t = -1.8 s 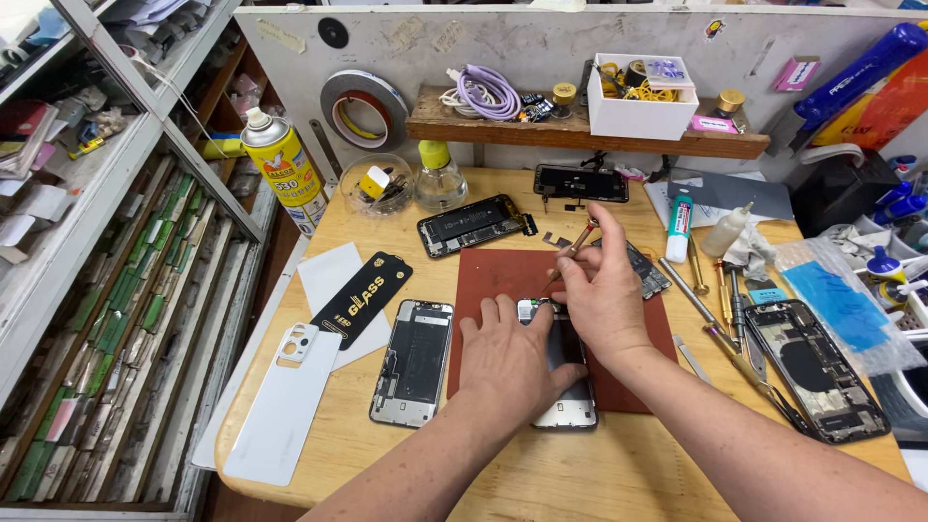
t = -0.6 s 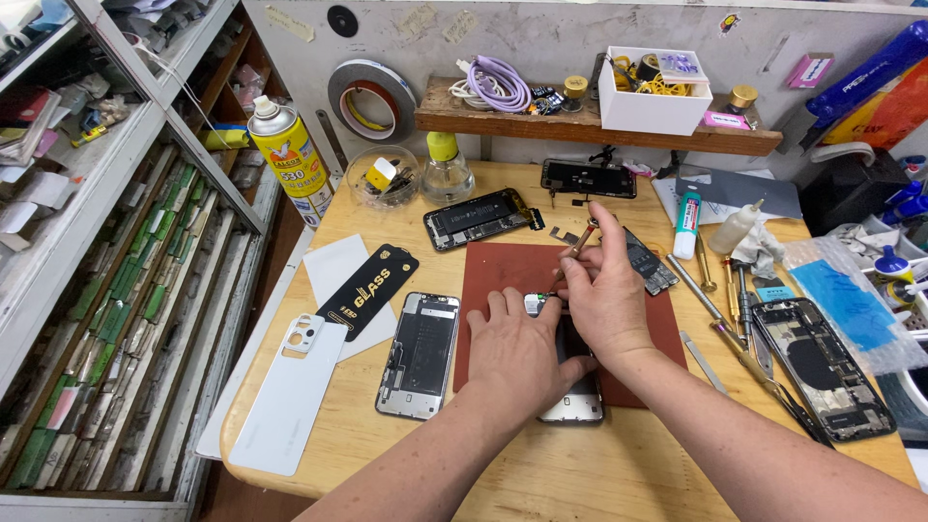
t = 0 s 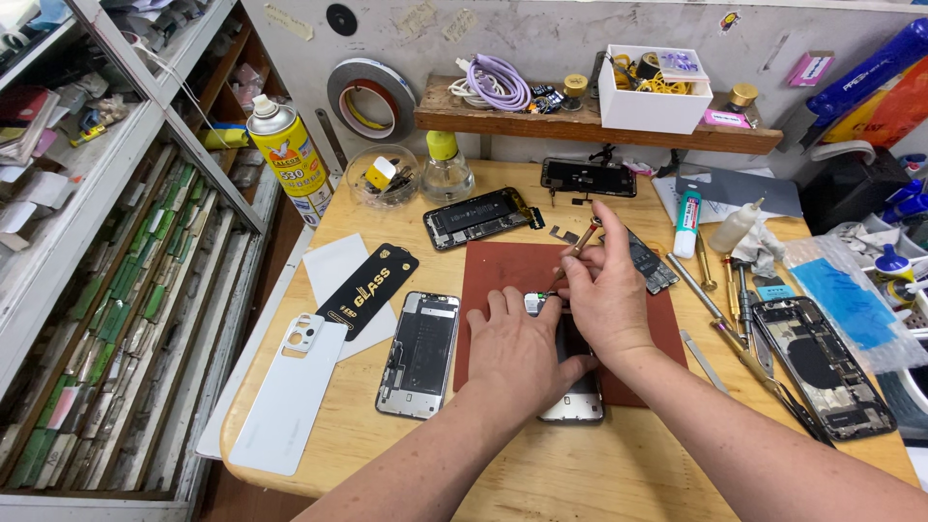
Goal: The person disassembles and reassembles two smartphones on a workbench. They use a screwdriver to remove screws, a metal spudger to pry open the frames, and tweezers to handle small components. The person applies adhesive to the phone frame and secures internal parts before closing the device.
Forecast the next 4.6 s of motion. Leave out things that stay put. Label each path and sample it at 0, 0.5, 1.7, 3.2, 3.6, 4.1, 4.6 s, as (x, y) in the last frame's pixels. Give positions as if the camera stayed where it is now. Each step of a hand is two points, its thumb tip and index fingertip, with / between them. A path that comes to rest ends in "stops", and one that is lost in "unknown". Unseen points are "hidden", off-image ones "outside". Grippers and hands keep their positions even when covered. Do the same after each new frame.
gold precision screwdriver with red cap: (576, 251) (579, 252) (614, 235) (614, 235) (614, 234) (616, 233) (608, 247)
left hand: (593, 369)/(546, 317) (590, 370)/(545, 316) (557, 275)/(545, 279) (554, 272)/(545, 278) (556, 274)/(546, 275) (550, 306)/(536, 287) (556, 293)/(540, 291)
right hand: (568, 261)/(596, 205) (574, 258)/(607, 207) (610, 232)/(662, 192) (608, 232)/(660, 192) (607, 233)/(656, 190) (605, 235)/(652, 181) (603, 240)/(648, 203)

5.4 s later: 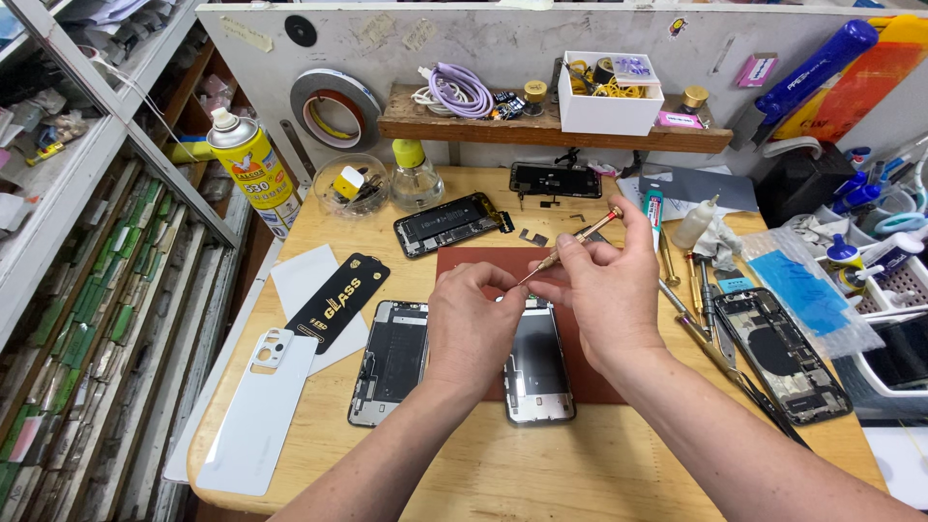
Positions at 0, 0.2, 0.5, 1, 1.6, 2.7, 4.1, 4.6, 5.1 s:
gold precision screwdriver with red cap: (568, 248) (568, 249) (569, 248) (572, 243) (542, 256) (537, 260) (525, 258) stops
left hand: (521, 290)/(510, 296) (521, 290)/(510, 295) (523, 291)/(509, 291) (555, 362)/(525, 301) (556, 360)/(525, 308) stops
right hand: (566, 238)/(608, 198) (566, 240)/(608, 199) (565, 240)/(610, 197) (562, 246)/(586, 204) (538, 262)/(553, 209) (535, 267)/(545, 214) (521, 268)/(514, 225) (521, 256)/(517, 225) (524, 254)/(519, 225)

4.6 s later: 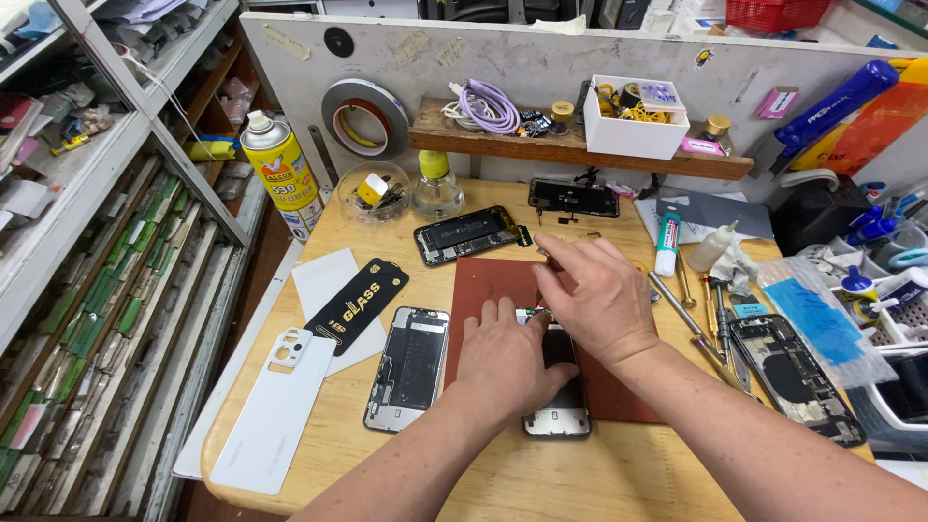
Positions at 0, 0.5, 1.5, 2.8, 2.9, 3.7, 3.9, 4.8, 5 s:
right hand: (543, 269)/(540, 238) (545, 267)/(542, 238) (544, 268)/(541, 241) (530, 278)/(517, 240) (530, 282)/(516, 239) (535, 279)/(523, 237) (538, 277)/(534, 232) (544, 283)/(536, 237) (541, 284)/(528, 240)

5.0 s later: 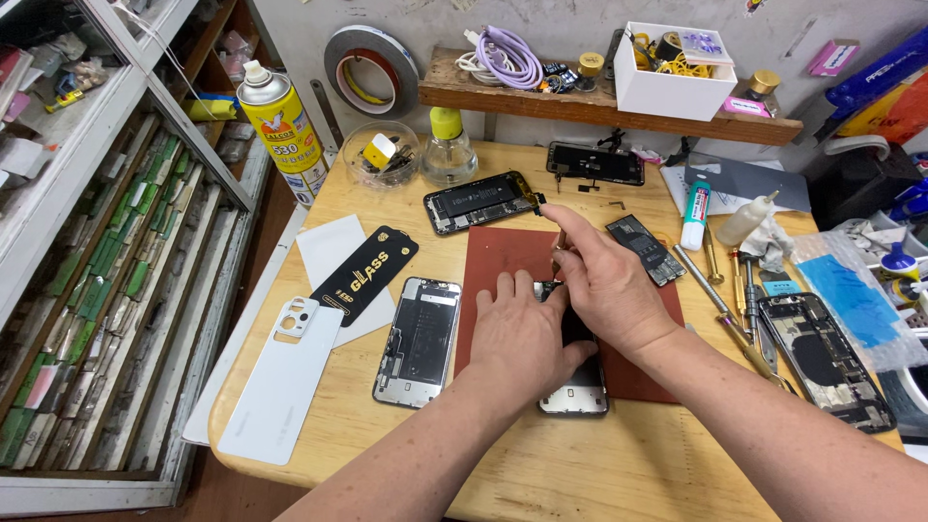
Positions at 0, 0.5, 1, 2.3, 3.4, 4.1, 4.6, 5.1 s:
gold precision screwdriver with red cap: (558, 246) (554, 243) (548, 244) (605, 243) (576, 213) (584, 210) (659, 266) (716, 359)
left hand: (588, 354)/(555, 301) (588, 354)/(559, 295) (587, 353)/(560, 293) (582, 331)/(554, 286) (507, 267)/(498, 270) (478, 236)/(476, 240) (427, 197)/(433, 216) (485, 208)/(493, 237)
right hand: (561, 256)/(549, 208) (552, 251)/(539, 205) (547, 248)/(532, 210) (608, 239)/(640, 205) (568, 215)/(603, 178) (581, 207)/(610, 173) (650, 261)/(661, 242) (702, 347)/(711, 327)

